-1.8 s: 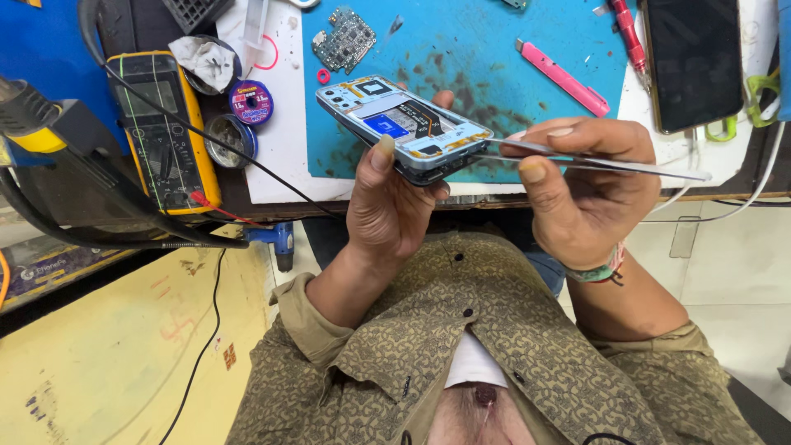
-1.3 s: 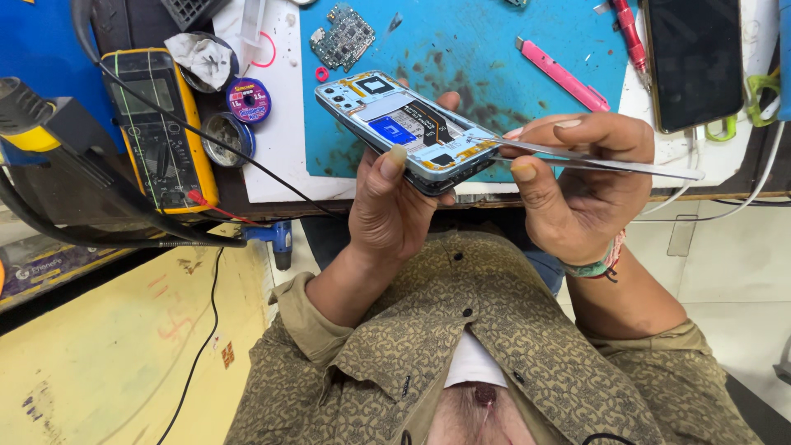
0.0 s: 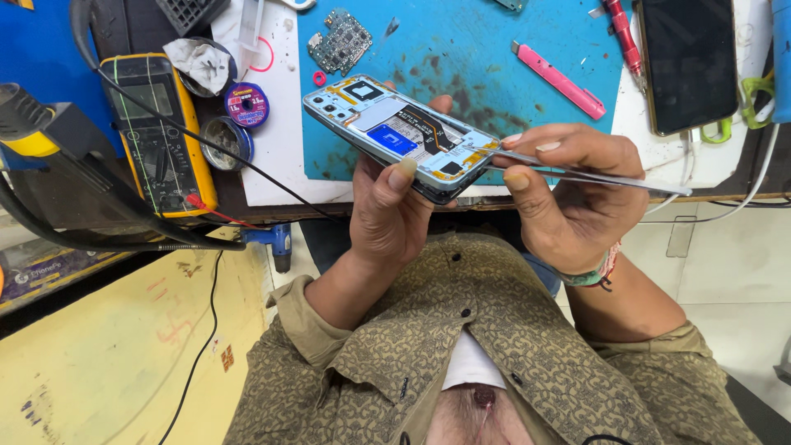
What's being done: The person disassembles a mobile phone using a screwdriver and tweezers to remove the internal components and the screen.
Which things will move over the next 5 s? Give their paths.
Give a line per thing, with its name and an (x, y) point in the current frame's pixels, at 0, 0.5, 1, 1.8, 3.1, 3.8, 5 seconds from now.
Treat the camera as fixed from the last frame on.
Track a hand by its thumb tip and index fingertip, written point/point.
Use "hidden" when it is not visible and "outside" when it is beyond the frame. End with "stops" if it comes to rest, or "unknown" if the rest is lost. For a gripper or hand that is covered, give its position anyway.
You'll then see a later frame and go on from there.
light blue phone body: (399, 132) (392, 130) (396, 130) (395, 132) (409, 235) (427, 240) (425, 225)
metal tweezers: (588, 176) (583, 165) (567, 186) (583, 164) (573, 230) (550, 242) (505, 233)
left hand: (403, 167)/(395, 86) (407, 165)/(382, 88) (402, 161)/(388, 87) (408, 167)/(384, 84) (367, 185)/(440, 158) (377, 224)/(431, 183) (368, 204)/(421, 167)
right hand: (515, 170)/(558, 143) (503, 157)/(539, 140) (494, 164)/(525, 159) (502, 157)/(541, 142) (524, 210)/(548, 195) (499, 212)/(532, 210) (498, 215)/(480, 199)

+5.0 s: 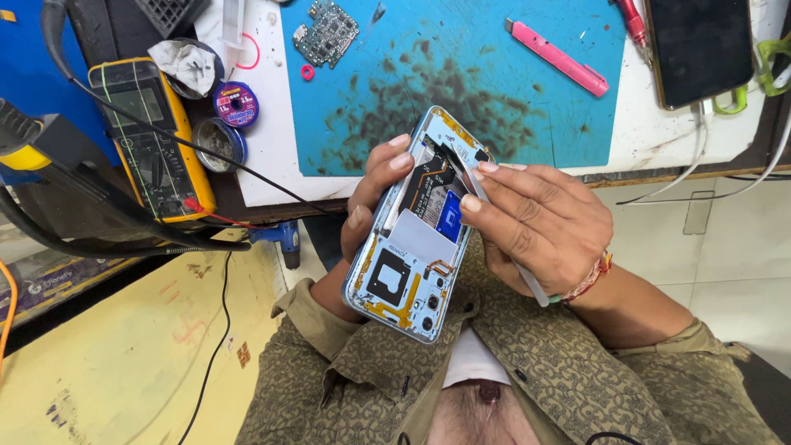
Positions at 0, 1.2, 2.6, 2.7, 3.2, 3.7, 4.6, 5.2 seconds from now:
light blue phone body: (417, 222) (415, 218) (382, 187) (379, 165) (416, 144) (432, 157) (449, 134) (498, 87)
metal tweezers: (497, 229) (492, 223) (582, 253) (589, 152) (510, 164) (505, 180) (526, 143) (563, 92)
left hand: (357, 204)/(410, 163) (361, 193)/(411, 159) (465, 215)/(393, 126) (445, 197)/(327, 104) (460, 203)/(393, 84) (472, 231)/(412, 93) (462, 210)/(410, 80) (373, 150)/(417, 95)
right hand: (490, 210)/(468, 195) (489, 206)/(464, 187) (539, 227)/(550, 191) (598, 211)/(600, 159) (487, 246)/(487, 166) (478, 247)/(477, 178) (503, 211)/(492, 161) (564, 154)/(522, 101)

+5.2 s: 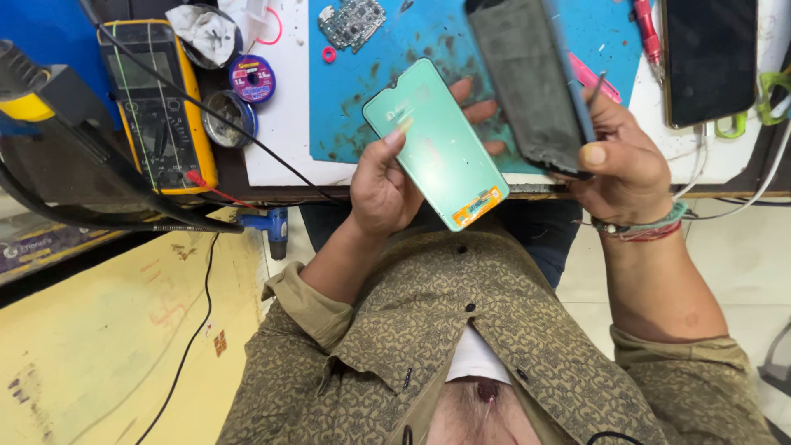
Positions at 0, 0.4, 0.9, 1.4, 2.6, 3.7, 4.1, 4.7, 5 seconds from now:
light blue phone body: (531, 80) (611, 33) (609, 40) stops
green-backed phone screen: (435, 145) (432, 144) (427, 135) (481, 127) (487, 136) (491, 145) (494, 143) (496, 218) (499, 219)
metal tweezers: (596, 90) (669, 40) (590, 89) (623, 123) (645, 149) (652, 178) (651, 169) (556, 212) (569, 192)
left hand: (399, 133)/(447, 83) (384, 127)/(434, 76) (383, 132)/(412, 68) (404, 148)/(438, 127) (400, 141)/(437, 122) (408, 145)/(440, 123) (419, 159)/(446, 148) (499, 208)/(512, 194) (491, 201)/(514, 203)
right hand: (591, 152)/(551, 97) (586, 70)/(625, 31) (543, 117)/(536, 103) (571, 127)/(563, 115) (600, 151)/(578, 138) (587, 168)/(586, 155) (587, 162)/(586, 150) (522, 171)/(538, 147) (528, 161)/(540, 151)

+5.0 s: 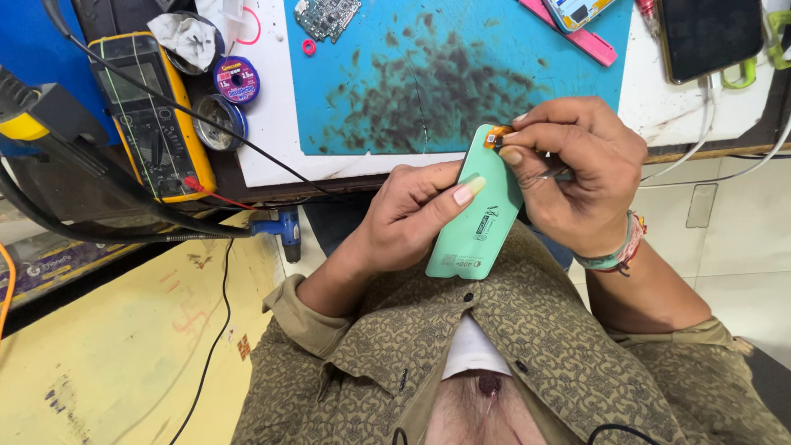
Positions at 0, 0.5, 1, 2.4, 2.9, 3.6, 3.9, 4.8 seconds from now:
green-backed phone screen: (480, 208) (476, 207) (469, 207) (464, 214) (467, 221) (467, 219) (468, 220) (481, 223)
metal tweezers: (550, 173) (556, 152) (526, 206) (537, 221) (505, 235) (534, 223) (502, 227) (576, 163)
left hand: (469, 190)/(496, 190) (467, 188)/(489, 176) (468, 178)/(480, 170) (462, 182)/(475, 180) (469, 182)/(476, 179) (469, 184)/(478, 184) (468, 184)/(474, 183) (481, 182)/(495, 185)
right hand: (505, 145)/(516, 133) (514, 141)/(518, 140) (485, 173)/(496, 148) (494, 177)/(515, 158) (489, 172)/(514, 192) (491, 179)/(506, 156) (494, 170)/(495, 156) (512, 182)/(521, 130)

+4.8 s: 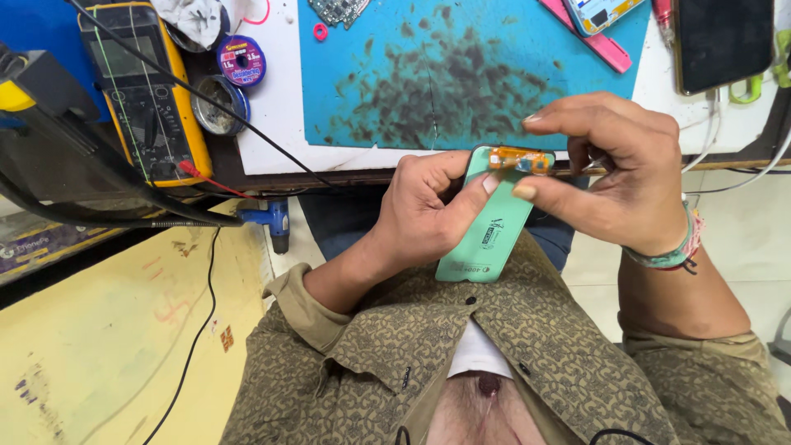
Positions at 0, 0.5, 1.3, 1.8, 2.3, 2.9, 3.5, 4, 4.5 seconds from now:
green-backed phone screen: (492, 220) (498, 221) (492, 238) (493, 239) (492, 250) (500, 238) (494, 248) (492, 254) (508, 185)
metal tweezers: (593, 163) (618, 131) (580, 233) (573, 234) (552, 254) (595, 184) (599, 213) (582, 233) (598, 222)
left hand: (494, 179)/(507, 182) (503, 183)/(500, 207) (498, 212)/(497, 222) (499, 216)/(502, 219) (486, 187)/(476, 229) (493, 187)/(502, 206) (487, 201)/(499, 212) (499, 218)/(483, 215) (533, 210)/(543, 188)
right hand: (526, 180)/(538, 127) (551, 143)/(537, 142) (518, 203)/(522, 181) (518, 211)/(519, 183) (509, 243)/(508, 190) (525, 186)/(528, 187) (532, 216)/(526, 204) (517, 243)/(509, 223) (520, 203)/(528, 184)

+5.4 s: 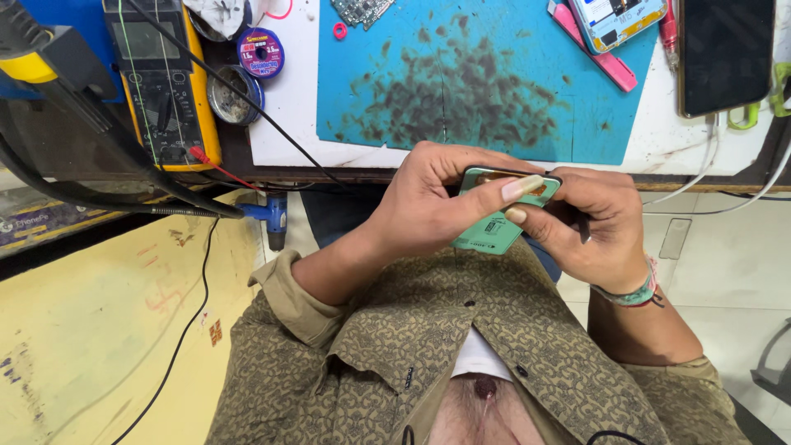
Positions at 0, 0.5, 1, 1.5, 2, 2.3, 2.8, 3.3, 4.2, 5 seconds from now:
green-backed phone screen: (501, 210) (491, 210) (425, 143) (448, 140) (463, 153) (467, 160) (470, 161) (480, 167) (483, 167) (491, 190)
metal tweezers: (583, 227) (570, 213) (497, 32) (544, 25) stops
left hand: (513, 192)/(534, 176) (497, 175)/(522, 165) (410, 156)/(426, 138) (416, 147)/(443, 137) (431, 158)/(458, 148) (433, 159)/(460, 150) (436, 162)/(464, 159) (445, 166)/(471, 168) (450, 170)/(469, 173) (465, 185)/(483, 172)
right hand: (516, 212)/(521, 196) (510, 206)/(513, 193) (512, 71)/(516, 20) (512, 136)/(517, 113) (524, 98)/(505, 127) (537, 108)/(518, 124) (523, 115)/(512, 128) (540, 117)/(538, 132) (572, 108)/(549, 99) (506, 132)/(507, 138)

